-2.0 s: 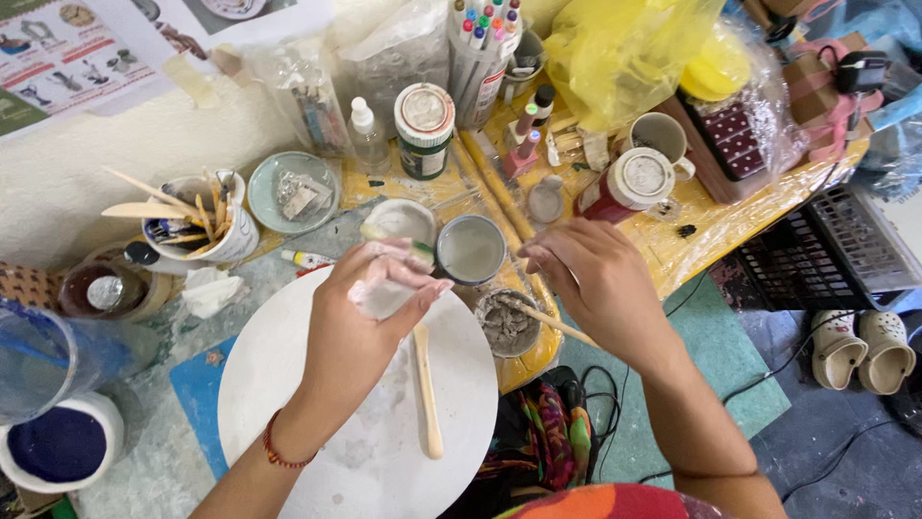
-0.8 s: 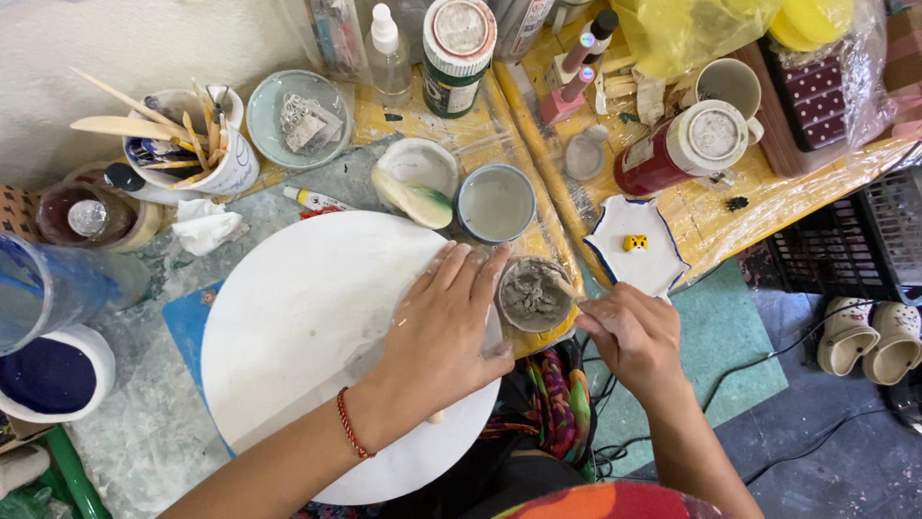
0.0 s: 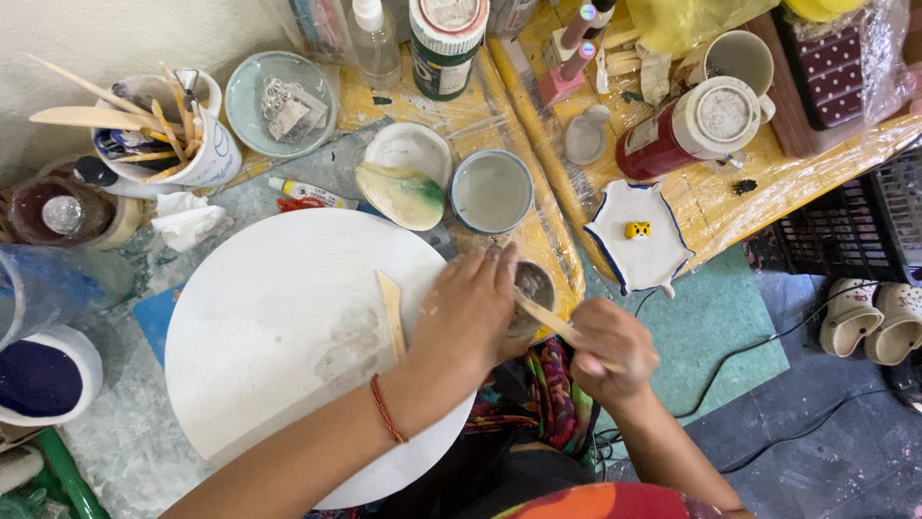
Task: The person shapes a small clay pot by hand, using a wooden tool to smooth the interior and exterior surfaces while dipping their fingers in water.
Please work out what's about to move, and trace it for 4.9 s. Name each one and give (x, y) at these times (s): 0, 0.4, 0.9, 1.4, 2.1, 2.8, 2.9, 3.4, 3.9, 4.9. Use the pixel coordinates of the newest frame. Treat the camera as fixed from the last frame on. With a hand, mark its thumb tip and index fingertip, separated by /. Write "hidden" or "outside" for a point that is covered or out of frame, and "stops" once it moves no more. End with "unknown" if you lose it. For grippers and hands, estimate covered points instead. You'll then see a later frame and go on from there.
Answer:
wooden stirring stick: (559, 326) (558, 313) (545, 314) (562, 335) (557, 314) (561, 306) (562, 305) (565, 299) (556, 317) (557, 259)
left hand: (523, 344)/(507, 244) (522, 342)/(498, 242) (518, 345)/(494, 248) (526, 346)/(497, 247) (539, 338)/(493, 252) (529, 329)/(513, 257) (520, 301)/(523, 256) (531, 335)/(517, 238) (524, 325)/(531, 251) (512, 323)/(532, 246)
right hand: (577, 361)/(580, 337) (569, 316)/(579, 317) (551, 328)/(566, 321) (586, 360)/(599, 345) (587, 296)/(569, 324) (618, 297)/(588, 313) (604, 296)/(575, 316) (638, 315)/(604, 330) (646, 365)/(594, 360) (663, 224)/(630, 269)

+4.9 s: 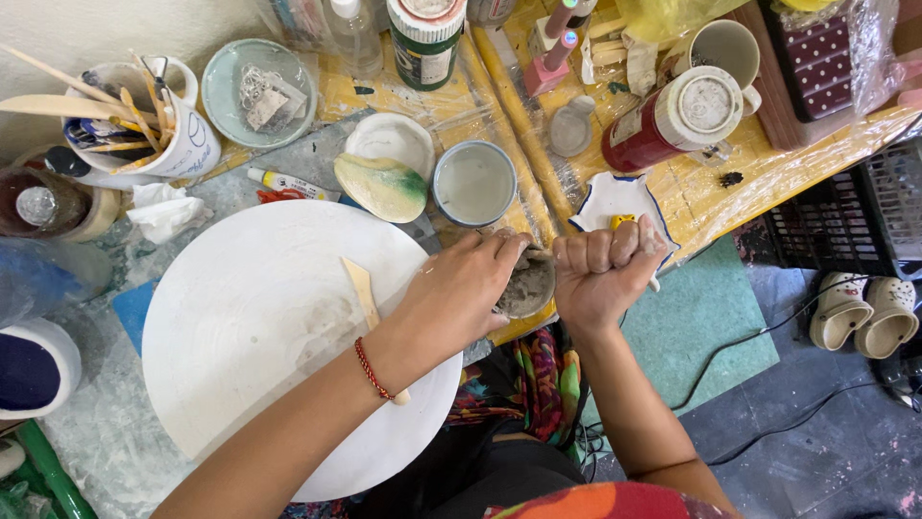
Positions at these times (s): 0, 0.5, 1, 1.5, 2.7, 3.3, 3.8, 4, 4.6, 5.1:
wooden stirring stick: (547, 257) (542, 295) (553, 283) (525, 301) (540, 274) (548, 301) (535, 303) (544, 256) (545, 292) (540, 257)
right hand: (656, 221)/(622, 266) (637, 342)/(610, 356) (651, 305)/(622, 330) (601, 322)/(567, 334) (648, 265)/(607, 305) (636, 279)/(619, 320) (621, 324)/(585, 344) (637, 235)/(601, 283) (666, 266)/(619, 312) (635, 231)/(597, 271)

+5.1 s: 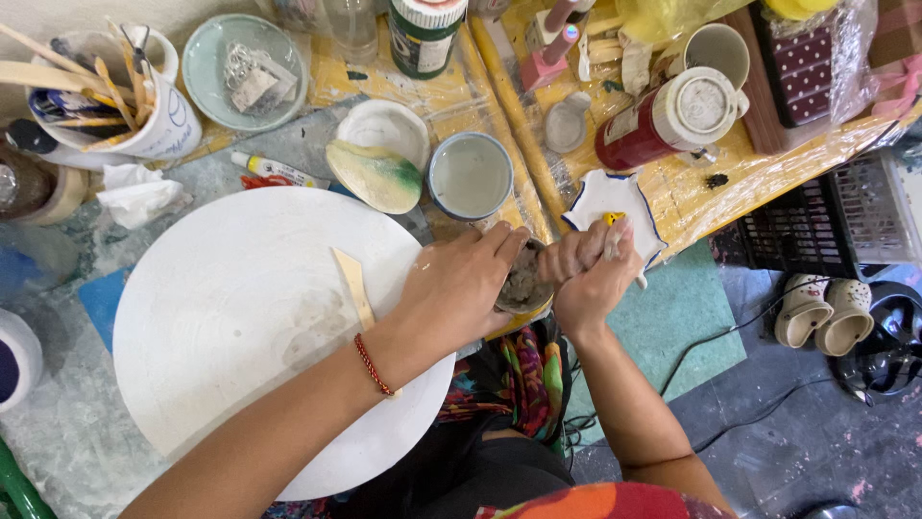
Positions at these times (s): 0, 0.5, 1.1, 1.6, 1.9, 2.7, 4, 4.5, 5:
wooden stirring stick: (539, 249) (562, 261) (569, 248) (576, 256) (635, 248) (566, 297) (597, 302) (587, 322) (582, 324)
left hand: (516, 311)/(521, 234) (508, 315)/(518, 233) (507, 312)/(516, 226) (502, 308)/(514, 231) (504, 314)/(513, 233) (515, 313)/(519, 225) (533, 343)/(556, 265) (525, 348)/(545, 312) (532, 346)/(546, 313)
right hand: (635, 223)/(595, 263) (678, 201)/(630, 240) (686, 189)/(642, 221) (714, 226)/(659, 255) (819, 261)/(736, 279) (606, 322)/(592, 297) (641, 314)/(637, 309) (639, 325)/(629, 317) (637, 329)/(618, 317)

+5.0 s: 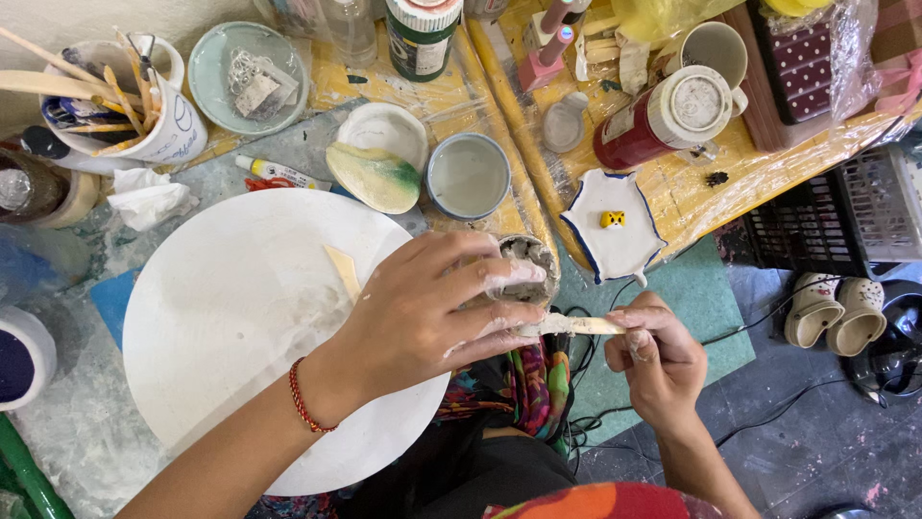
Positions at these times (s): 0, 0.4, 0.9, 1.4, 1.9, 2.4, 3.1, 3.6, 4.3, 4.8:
small white clay pot: (382, 137) (382, 137) (382, 137) (382, 137) (382, 137) (382, 137) (382, 137) (382, 181) (349, 276) (297, 437)
wooden stirring stick: (581, 326) (576, 326) (573, 324) (572, 302) (559, 285) (580, 292) (593, 308) stops
yellow-green round sponge: (373, 177) (373, 177) (373, 177) (373, 177) (373, 177) (373, 177) (338, 196) (95, 281) stops
left hand: (527, 344)/(539, 312) (523, 339)/(524, 315) (518, 332)/(514, 317) (503, 365)/(482, 317) (374, 385)/(354, 314) (293, 384)/(331, 338) (255, 449)/(277, 387) (259, 450)/(283, 390) outside/(237, 435) outside/(272, 435)
right hand: (636, 331)/(616, 319) (628, 335)/(604, 321) (622, 331)/(601, 320) (616, 314)/(596, 298) (587, 301)/(582, 278) (598, 305)/(584, 270) (364, 185)/(369, 165) (399, 206)/(363, 136) (364, 340)/(303, 216) (307, 494)/(256, 385)

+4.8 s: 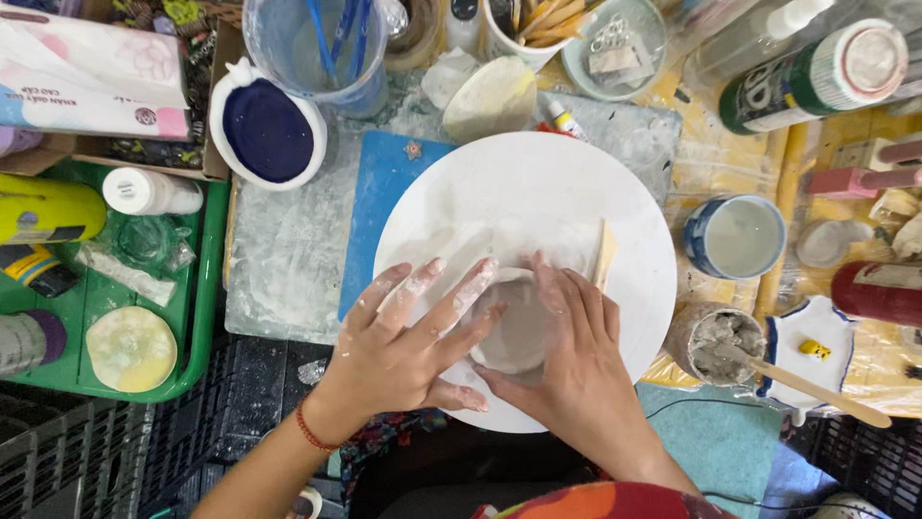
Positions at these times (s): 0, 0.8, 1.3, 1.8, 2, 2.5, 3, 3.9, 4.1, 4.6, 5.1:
small white clay pot: (510, 320) (489, 320) (491, 313) (493, 316) (492, 316) (489, 314) (493, 314) (503, 307) (497, 306) stops
left hand: (494, 403)/(495, 307) (497, 391)/(488, 271) (499, 376)/(468, 275) (508, 374)/(455, 297) (506, 374)/(472, 284) (515, 376)/(468, 309) (499, 357)/(469, 291) (513, 350)/(491, 284) (510, 353)/(494, 287) (505, 341)/(481, 305) (498, 351)/(501, 303)
right hand: (483, 371)/(540, 259) (479, 385)/(532, 269) (481, 380)/(532, 268) (476, 381)/(530, 271) (477, 378)/(530, 274) (481, 381)/(529, 272) (486, 373)/(532, 276) (488, 368)/(534, 275) (487, 366)/(535, 274) (489, 370)/(532, 271) (493, 363)/(543, 272)

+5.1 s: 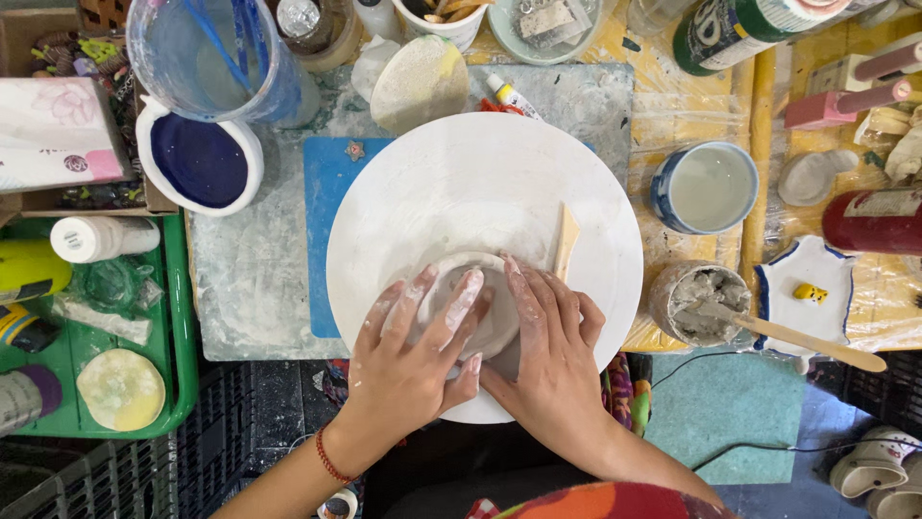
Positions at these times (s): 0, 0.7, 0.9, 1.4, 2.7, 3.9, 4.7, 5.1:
small white clay pot: (471, 306) (521, 315) (543, 320) (546, 319) (529, 328) (481, 340) stops
left hand: (475, 352)/(477, 302) (533, 370)/(483, 260) (547, 374)/(506, 261) (553, 371)/(515, 263) (538, 398)/(503, 258) (474, 397)/(479, 269) stops
right hand: (473, 364)/(517, 269) (683, 373)/(704, 368) (652, 361)/(712, 317) (672, 352)/(712, 311) (714, 321)/(726, 313) (529, 352)/(505, 319) (541, 354)/(506, 299) (542, 363)/(518, 305)

